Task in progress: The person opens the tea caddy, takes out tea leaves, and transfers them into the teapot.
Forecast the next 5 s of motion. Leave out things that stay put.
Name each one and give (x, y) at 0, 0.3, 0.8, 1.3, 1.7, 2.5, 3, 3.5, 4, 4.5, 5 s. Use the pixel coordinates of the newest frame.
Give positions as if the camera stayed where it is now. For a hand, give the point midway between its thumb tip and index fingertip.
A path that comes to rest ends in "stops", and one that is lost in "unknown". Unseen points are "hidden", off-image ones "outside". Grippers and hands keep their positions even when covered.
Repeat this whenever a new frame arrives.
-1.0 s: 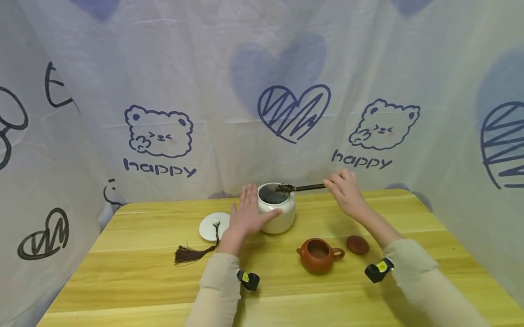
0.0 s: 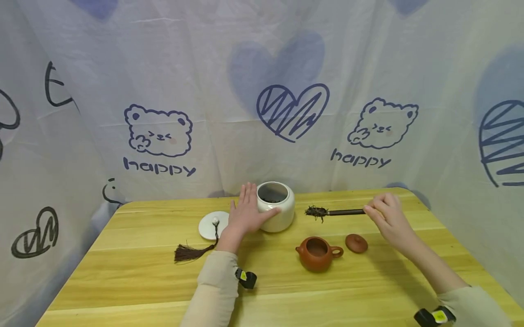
dark tea scoop: (340, 213) (347, 228) (345, 242) (344, 243) (340, 240) (339, 234) (346, 228) (339, 213) (323, 192) (302, 185) (290, 192)
right hand: (359, 210) (364, 225) (360, 236) (355, 235) (350, 232) (351, 227) (359, 219) (354, 206) (337, 187) (314, 180) (294, 185)

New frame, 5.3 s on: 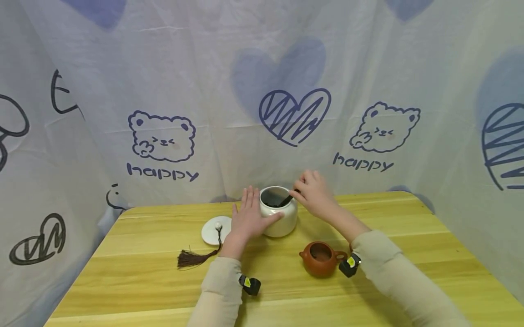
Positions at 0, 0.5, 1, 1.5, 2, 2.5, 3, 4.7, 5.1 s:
dark tea scoop: (288, 199) (288, 199) (288, 198) (291, 196) (293, 195) (297, 192) (300, 191) (328, 205) (341, 221)
right hand: (291, 192) (287, 192) (290, 192) (298, 191) (303, 189) (310, 187) (314, 188) (348, 202) (361, 219)

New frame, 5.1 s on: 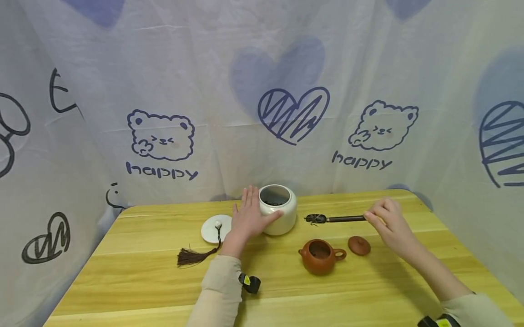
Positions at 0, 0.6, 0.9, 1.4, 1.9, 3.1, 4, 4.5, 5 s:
dark tea scoop: (340, 219) (351, 240) (350, 242) (346, 243) (345, 242) (352, 244) (361, 234) (378, 221) (390, 225)
right hand: (360, 217) (367, 235) (365, 237) (359, 238) (357, 237) (369, 247) (377, 239) (392, 235) (400, 236)

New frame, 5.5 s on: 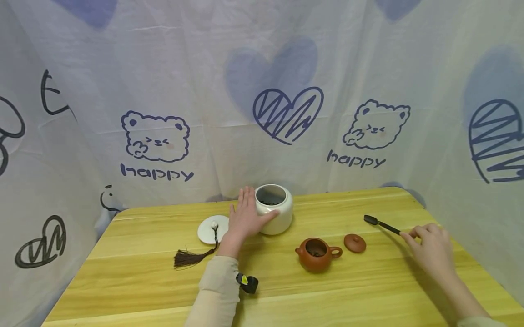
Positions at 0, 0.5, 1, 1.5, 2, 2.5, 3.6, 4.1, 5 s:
right hand: (395, 234) (390, 244) (387, 246) (385, 237) (391, 227) (391, 215) (358, 217) (351, 225) (348, 235)

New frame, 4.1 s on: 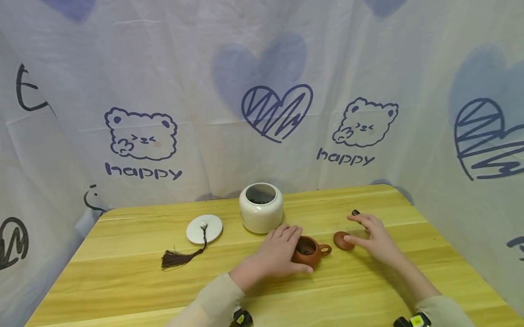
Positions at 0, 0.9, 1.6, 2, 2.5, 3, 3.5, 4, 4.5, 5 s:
red clay teapot lid: (344, 241) (343, 240) (344, 237) (345, 232) (338, 227) (320, 231) (310, 239) (304, 242) stops
right hand: (340, 223) (337, 233) (340, 231) (341, 227) (334, 224) (317, 226) (306, 235) (302, 236) stops

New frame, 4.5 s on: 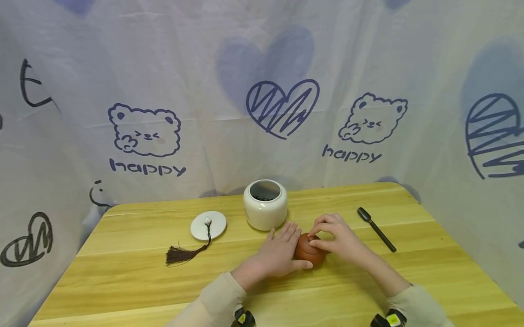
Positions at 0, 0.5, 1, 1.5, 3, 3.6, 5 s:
left hand: (302, 240) (302, 240) (300, 242) (286, 238) unknown
right hand: (305, 237) (305, 237) (308, 232) (321, 216) (281, 185) (270, 193) (269, 195)

